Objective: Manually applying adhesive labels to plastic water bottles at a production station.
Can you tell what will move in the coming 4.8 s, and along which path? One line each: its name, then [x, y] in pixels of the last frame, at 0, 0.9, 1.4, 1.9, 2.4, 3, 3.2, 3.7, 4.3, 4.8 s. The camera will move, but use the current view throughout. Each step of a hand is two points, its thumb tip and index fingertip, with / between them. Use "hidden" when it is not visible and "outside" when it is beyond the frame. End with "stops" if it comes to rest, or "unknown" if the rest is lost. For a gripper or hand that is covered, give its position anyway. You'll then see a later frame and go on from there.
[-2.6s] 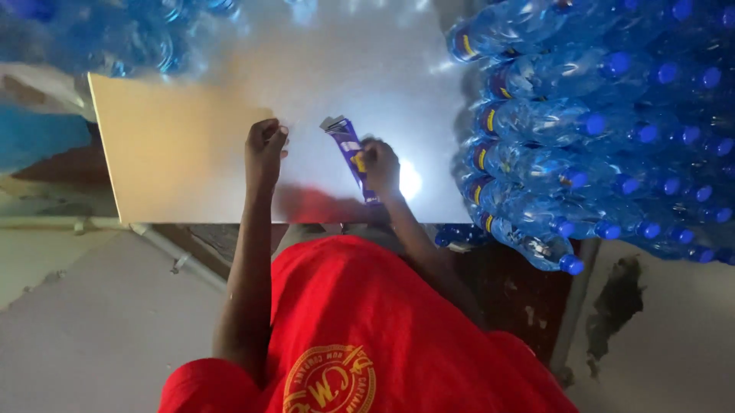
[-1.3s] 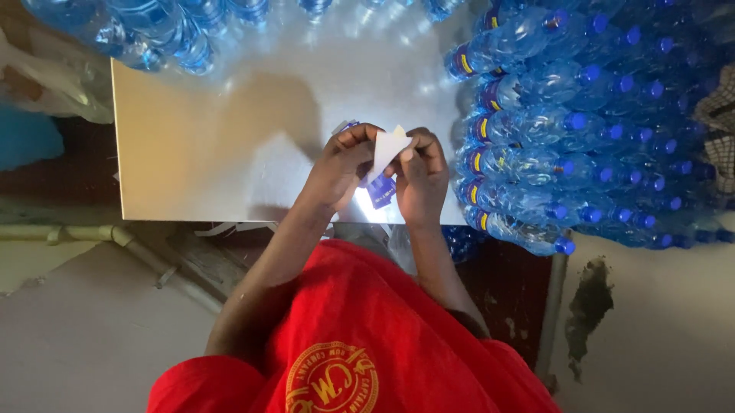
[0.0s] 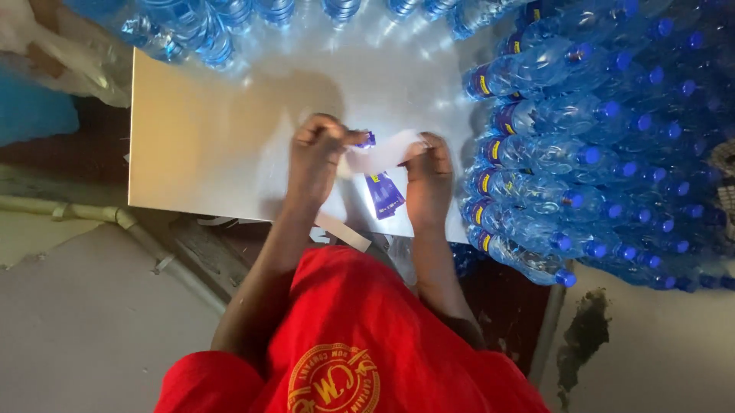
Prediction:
purple adhesive label: [385, 151] [406, 122] [326, 103] [309, 172] [312, 165] [311, 164] [301, 167] [299, 167] [296, 175] [313, 191]
clear blue water bottle: hidden [343, 35] [312, 129] [312, 127] [312, 127] [312, 127] [304, 134] [296, 132] [298, 138] [320, 152]
left hand: [344, 128]/[337, 130] [369, 46]/[312, 1] [330, 162]/[293, 131] [291, 172]/[287, 166] [291, 176]/[296, 172] [292, 168]/[296, 168] [281, 171]/[284, 168] [270, 179]/[282, 178] [288, 187]/[289, 187] [286, 172]/[276, 177]
right hand: [415, 146]/[411, 142] [424, 164]/[424, 162] [360, 155]/[374, 132] [348, 174]/[350, 172] [350, 158]/[347, 169] [342, 159]/[340, 166] [331, 165]/[328, 170] [314, 150]/[312, 152] [317, 161]/[306, 162] [308, 122]/[317, 122]

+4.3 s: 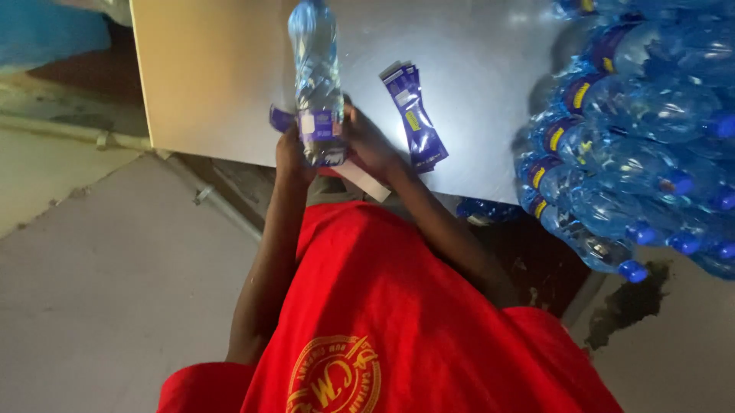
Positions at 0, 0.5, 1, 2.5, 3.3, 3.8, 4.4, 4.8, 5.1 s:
purple adhesive label: [316, 124] [335, 141] [381, 152] [558, 51] stops
clear blue water bottle: [317, 78] [343, 95] [431, 73] [625, 45] stops
purple adhesive label: hidden hidden hidden hidden [426, 136] [419, 115] [375, 120] [383, 114] [609, 75]
left hand: [312, 131]/[314, 129] [307, 117]/[296, 122] [411, 167]/[366, 101] [332, 50]/[316, 34] [427, 117]/[425, 113] [378, 89]/[382, 96] [351, 88]/[354, 79] [309, 67]/[308, 78] [315, 132]/[314, 126]
right hand: [339, 109]/[329, 106] [331, 55]/[345, 50] [416, 90]/[415, 48] [418, 110]/[416, 110] [459, 133]/[459, 132] [413, 138]/[444, 110] [385, 122]/[386, 97] [424, 108]/[430, 93] [672, 113]/[673, 114]

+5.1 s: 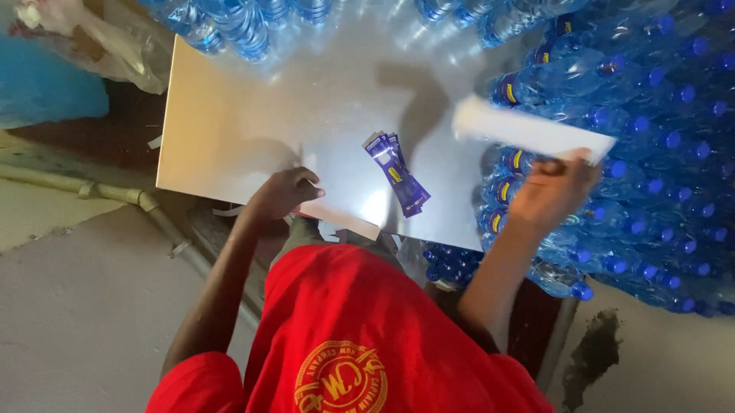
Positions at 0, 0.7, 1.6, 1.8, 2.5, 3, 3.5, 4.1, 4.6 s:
purple adhesive label: [534, 131] [394, 144] [311, 175] [315, 179] [320, 171] [317, 171] [296, 177] [292, 171] [293, 180]
clear blue water bottle: hidden [269, 77] [318, 132] [318, 132] [318, 132] [318, 132] [298, 140] [291, 134] [298, 135]
left hand: [313, 179]/[311, 175] [293, 93]/[261, 76] [295, 171]/[291, 176] [299, 171]/[297, 173] [307, 168]/[304, 168] [302, 169]/[300, 172] [274, 172]/[280, 172] [287, 191]/[295, 193] [283, 172]/[273, 177]
right hand: [578, 153]/[579, 155] [415, 178]/[429, 166] [345, 177]/[349, 173] [354, 172]/[354, 175] [355, 165]/[360, 168] [352, 166]/[357, 169] [322, 165]/[317, 164] [303, 169]/[309, 162] [302, 121]/[299, 119]

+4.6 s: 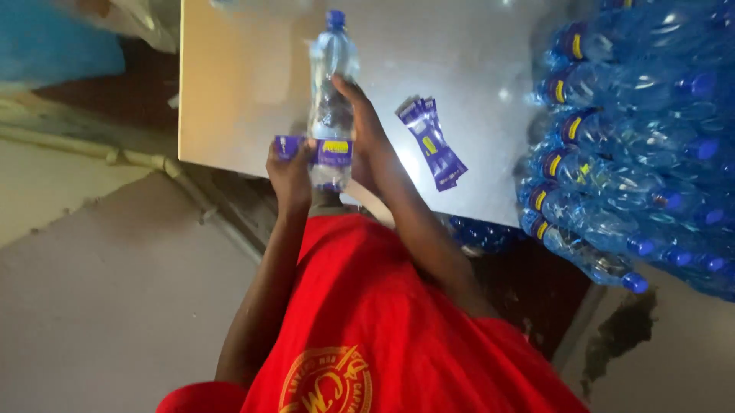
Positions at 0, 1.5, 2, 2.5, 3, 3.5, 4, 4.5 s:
stack of purple labels: [431, 143] [431, 143] [443, 146] [460, 168] stops
purple adhesive label: [325, 151] hidden [548, 128] stops
clear blue water bottle: [332, 103] [626, 139] [608, 137] stops
purple adhesive label: hidden hidden hidden [468, 142] [452, 151] [439, 154] [433, 156] [327, 92]
left hand: [313, 141]/[302, 145] [547, 150]/[570, 106] [408, 103]/[391, 72] [470, 119]/[469, 117] [462, 142]/[458, 143] [444, 151]/[445, 145] [427, 151]/[433, 151] [278, 76]/[270, 77]
right hand: [334, 83]/[330, 79] [504, 174]/[520, 166] [431, 138]/[436, 144] [454, 166]/[456, 138] [480, 142]/[473, 135] [437, 169]/[457, 143] [428, 166]/[437, 140] [422, 177]/[425, 173]

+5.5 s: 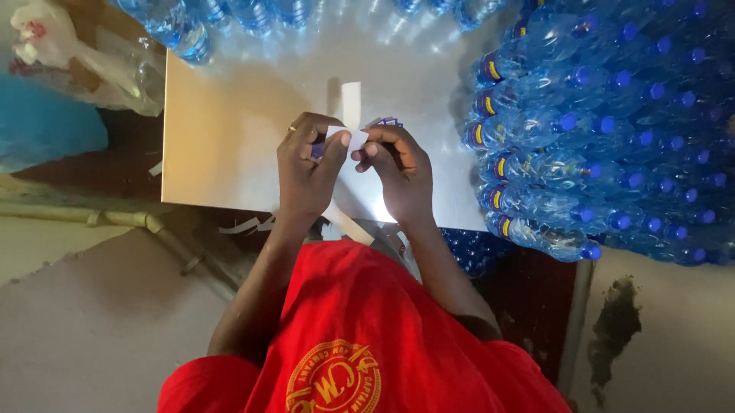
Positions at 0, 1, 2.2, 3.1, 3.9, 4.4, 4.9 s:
purple adhesive label: [341, 140] [315, 117] [349, 147] [428, 114] [347, 161] [330, 196] [334, 200]
clear blue water bottle: hidden hidden hidden [253, 13] [330, 159] [326, 149] [326, 149]
left hand: [347, 132]/[344, 133] [316, 130]/[322, 130] [354, 144]/[346, 134] outside [337, 170]/[316, 153] [302, 186]/[300, 193] [314, 182]/[312, 193]
right hand: [371, 143]/[366, 134] [413, 144]/[403, 151] [358, 147]/[353, 140] [465, 169]/[466, 154] [386, 151]/[388, 149] [361, 181]/[369, 175] [369, 188]/[378, 185]

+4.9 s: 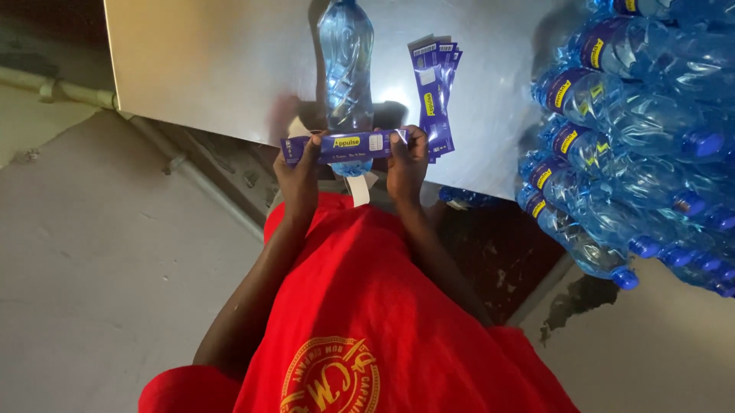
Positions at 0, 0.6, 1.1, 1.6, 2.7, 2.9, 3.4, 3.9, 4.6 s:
stack of purple labels: [434, 99] [434, 99] [434, 99] [434, 99] [434, 99] [434, 99] [434, 99] [437, 110] [455, 128]
purple adhesive label: [347, 146] [346, 145] [329, 141] [312, 137] [412, 179] [463, 206] [502, 170] [535, 139] [535, 139]
clear blue water bottle: [348, 85] [348, 85] [333, 89] [311, 91] [497, 140] [562, 203] [589, 182] [592, 172] [592, 172]
left hand: [325, 129]/[321, 142] [320, 130]/[318, 139] [302, 117]/[306, 126] [288, 127]/[298, 132] [422, 199]/[404, 124] [460, 234]/[485, 159] [524, 160]/[558, 133] [340, 191]/[337, 178] [412, 96]/[430, 95]
right hand: [395, 135]/[406, 128] [394, 132]/[405, 125] [363, 126]/[369, 114] [334, 139]/[329, 105] [449, 135]/[468, 96] [497, 184]/[530, 163] [542, 159]/[587, 186] [434, 135]/[458, 131] [443, 165]/[438, 156]

